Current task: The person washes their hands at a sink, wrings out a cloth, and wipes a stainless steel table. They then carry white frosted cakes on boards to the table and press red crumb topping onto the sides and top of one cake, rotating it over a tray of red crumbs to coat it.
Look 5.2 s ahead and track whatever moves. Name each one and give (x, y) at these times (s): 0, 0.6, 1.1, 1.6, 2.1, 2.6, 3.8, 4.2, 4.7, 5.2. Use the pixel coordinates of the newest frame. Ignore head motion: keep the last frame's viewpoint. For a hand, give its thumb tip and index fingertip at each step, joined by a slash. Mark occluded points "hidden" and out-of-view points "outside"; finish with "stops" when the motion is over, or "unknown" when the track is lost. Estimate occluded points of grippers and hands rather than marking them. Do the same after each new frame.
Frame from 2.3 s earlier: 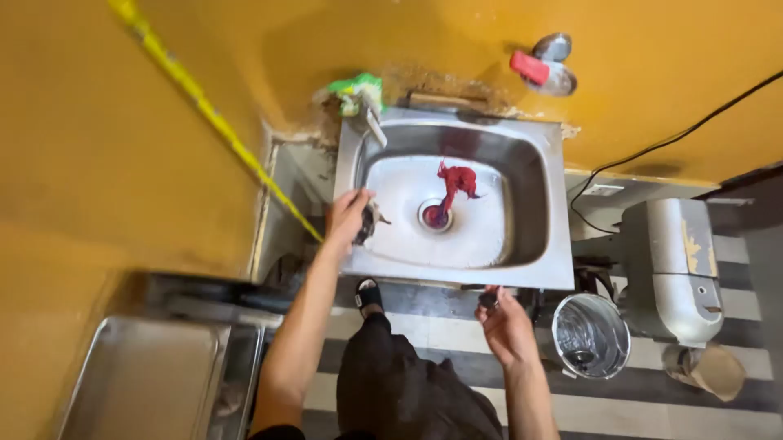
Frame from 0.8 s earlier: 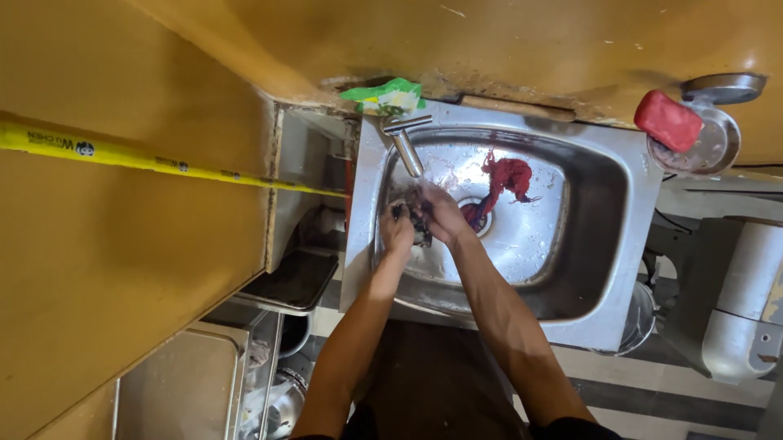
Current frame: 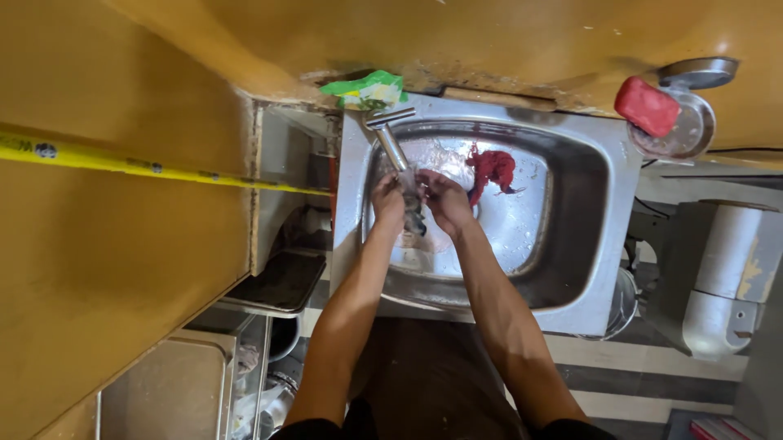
thin beige cloth: (414, 213) (424, 194) (426, 181) (448, 199) (422, 189) (437, 191) (411, 205) (410, 201) (407, 201) (408, 177)
left hand: (403, 178)/(403, 172) (429, 193)/(429, 186) (396, 173)/(392, 173) (422, 206)/(422, 204) (405, 179)/(408, 169) (430, 197)/(428, 173) (408, 172)/(416, 165) (413, 184)/(425, 154) (394, 186)/(414, 158) (413, 168)/(412, 153)
right hand: (432, 178)/(422, 168) (434, 187)/(436, 187) (447, 208)/(457, 210) (484, 196)/(491, 199) (460, 204)/(452, 197) (453, 195)/(457, 187) (430, 166)/(436, 152) (440, 167)/(433, 165) (440, 162)/(433, 161) (464, 118)/(462, 123)

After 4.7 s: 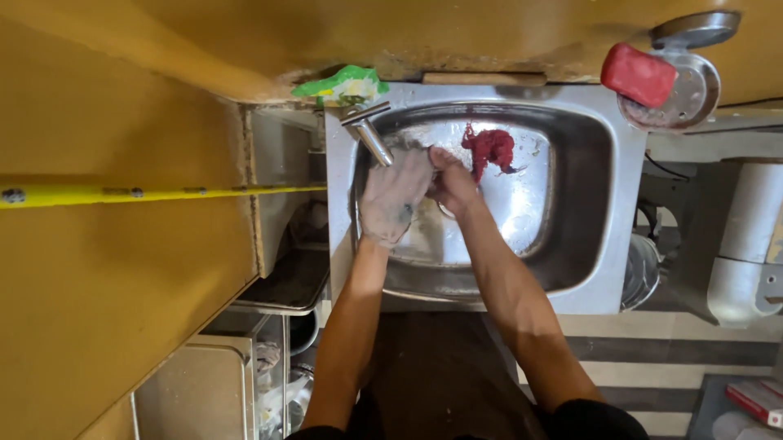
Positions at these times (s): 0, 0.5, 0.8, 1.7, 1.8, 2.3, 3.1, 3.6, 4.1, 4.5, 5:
thin beige cloth: (396, 196) (394, 172) (407, 169) (417, 198) (419, 188) (411, 181) (405, 182) (403, 195) (405, 195) (397, 188) (413, 177)
left hand: (378, 184)/(397, 152) (398, 162)/(396, 147) (404, 183)/(408, 172) (414, 156)/(425, 151) (416, 156)/(428, 149) (407, 165)/(407, 168) (385, 170)/(402, 165) (381, 177)/(391, 173) (395, 167)/(400, 163) (384, 174)/(394, 169) (399, 168)/(386, 173)
right hand: (429, 152)/(422, 151) (448, 104)/(446, 109) (450, 126)/(451, 134) (437, 248)/(442, 251) (439, 217)/(442, 219) (420, 191)/(413, 187) (432, 173)/(420, 166) (411, 169)/(404, 166) (412, 174)/(399, 168) (402, 190)/(406, 181) (394, 185)/(391, 174)

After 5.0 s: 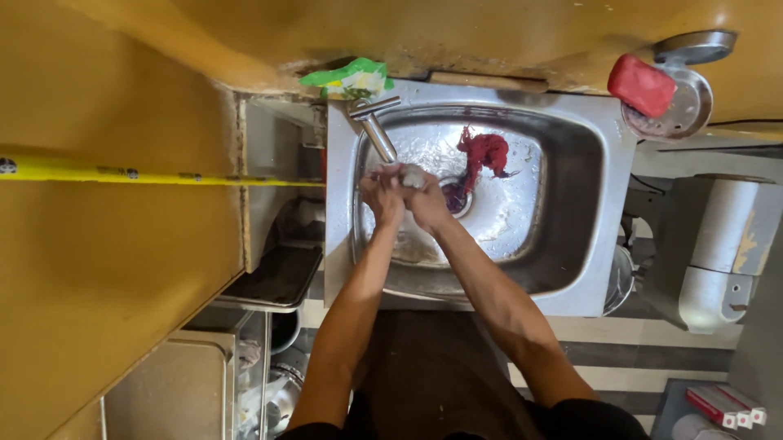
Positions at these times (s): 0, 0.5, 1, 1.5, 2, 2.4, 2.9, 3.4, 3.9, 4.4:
thin beige cloth: (409, 178) (386, 196) (396, 176) (414, 181) (417, 188) (406, 191) (398, 192) (403, 203) (445, 176) (414, 220)
left hand: (394, 168)/(381, 173) (387, 190)/(385, 199) (387, 182)/(394, 182) (402, 180)/(399, 172) (405, 187)/(395, 180) (400, 182)/(394, 178) (398, 167)/(413, 170) (402, 188)/(403, 182) (435, 209)/(412, 221) (418, 205)/(424, 208)
right hand: (392, 185)/(389, 174) (485, 112)/(486, 127) (421, 172)/(420, 159) (438, 180)/(440, 177) (439, 186)/(443, 184) (421, 233)/(419, 230) (414, 224)/(415, 222) (426, 190)/(421, 192) (455, 187)/(446, 181) (414, 219)/(410, 210)

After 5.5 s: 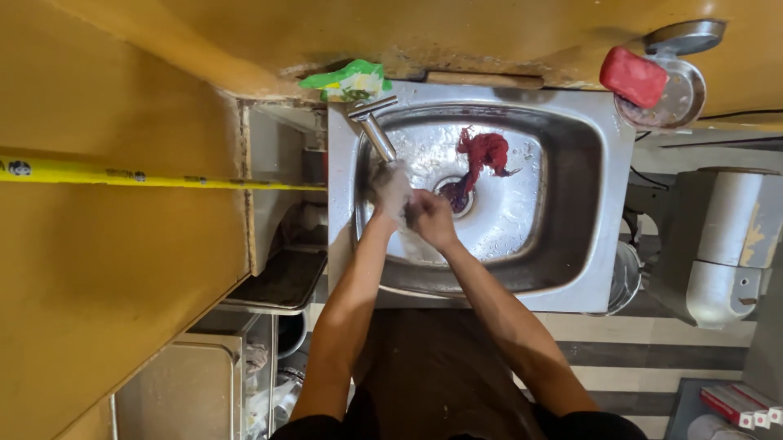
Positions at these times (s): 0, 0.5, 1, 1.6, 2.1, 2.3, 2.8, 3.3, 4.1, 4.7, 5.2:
thin beige cloth: (393, 192) (411, 176) (418, 216) (421, 201) (409, 204) (411, 213) (394, 209) (402, 175) (396, 176) (390, 199) (395, 172)
left hand: (400, 165)/(408, 171) (391, 168)/(399, 171) (393, 190)/(417, 195) (393, 192)/(405, 189) (408, 179)/(402, 153) (405, 185)/(394, 160) (379, 188)/(391, 186) (404, 154)/(404, 149) (380, 153)/(400, 155) (374, 174)/(389, 171) (380, 150)/(398, 155)
right hand: (412, 200)/(403, 199) (455, 174)/(452, 174) (421, 189)/(408, 193) (446, 163)/(439, 183) (410, 190)/(408, 164) (404, 176)/(401, 171) (388, 173)/(394, 163) (406, 190)/(409, 163) (468, 198)/(467, 184) (387, 171)/(388, 157) (416, 128)/(397, 101)

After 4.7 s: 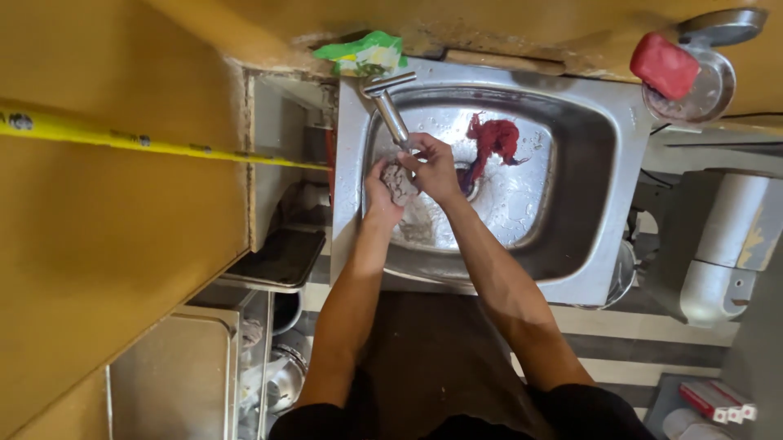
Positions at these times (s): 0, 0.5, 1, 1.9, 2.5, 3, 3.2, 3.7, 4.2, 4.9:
thin beige cloth: (398, 183) (404, 156) (408, 164) (414, 181) (403, 224) (399, 259) (349, 307) (261, 409) (314, 351) (502, 188)
small metal piping nozzle: (416, 153) hidden hidden (475, 181) (463, 190) (400, 231) (335, 314) outside outside hidden
chrome tap handle: (389, 83) (387, 85) (379, 95) (383, 99) stops
left hand: (383, 156)/(398, 155) (391, 133)/(409, 138) (407, 122)/(416, 119) (418, 157)/(417, 179) (390, 202)/(403, 214) (390, 252)/(394, 241) (350, 298)/(339, 285) outside outside (325, 395)/(311, 407)
right hand: (399, 155)/(400, 140) (436, 112)/(419, 82) (382, 113)/(403, 126) (500, 163)/(477, 169) (489, 179)/(452, 173) (398, 244)/(382, 228) (348, 314)/(319, 306) (257, 407)/(247, 404) (306, 345)/(292, 339) (496, 169)/(494, 180)

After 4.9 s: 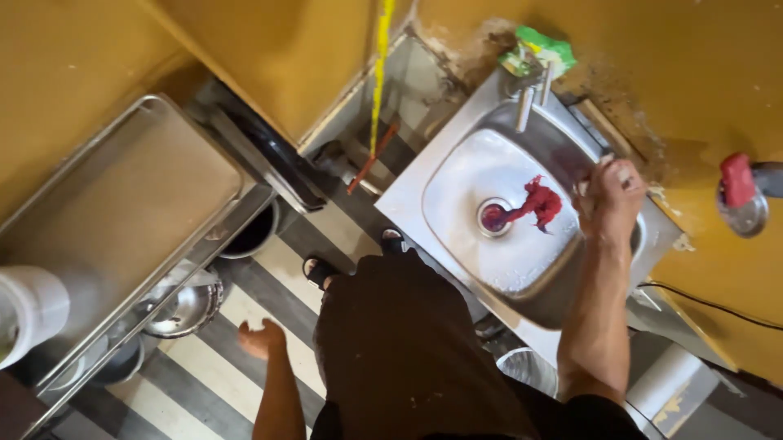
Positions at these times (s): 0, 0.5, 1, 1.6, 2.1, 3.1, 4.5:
thin beige cloth: (599, 186) (752, 189) (442, 226) outside outside outside outside
left hand: (261, 317)/(239, 320) (271, 333)/(259, 334) (263, 378)/(260, 379) outside outside outside outside
right hand: (605, 169)/(601, 175) (739, 161)/(737, 172) (429, 214)/(430, 213) outside outside outside outside

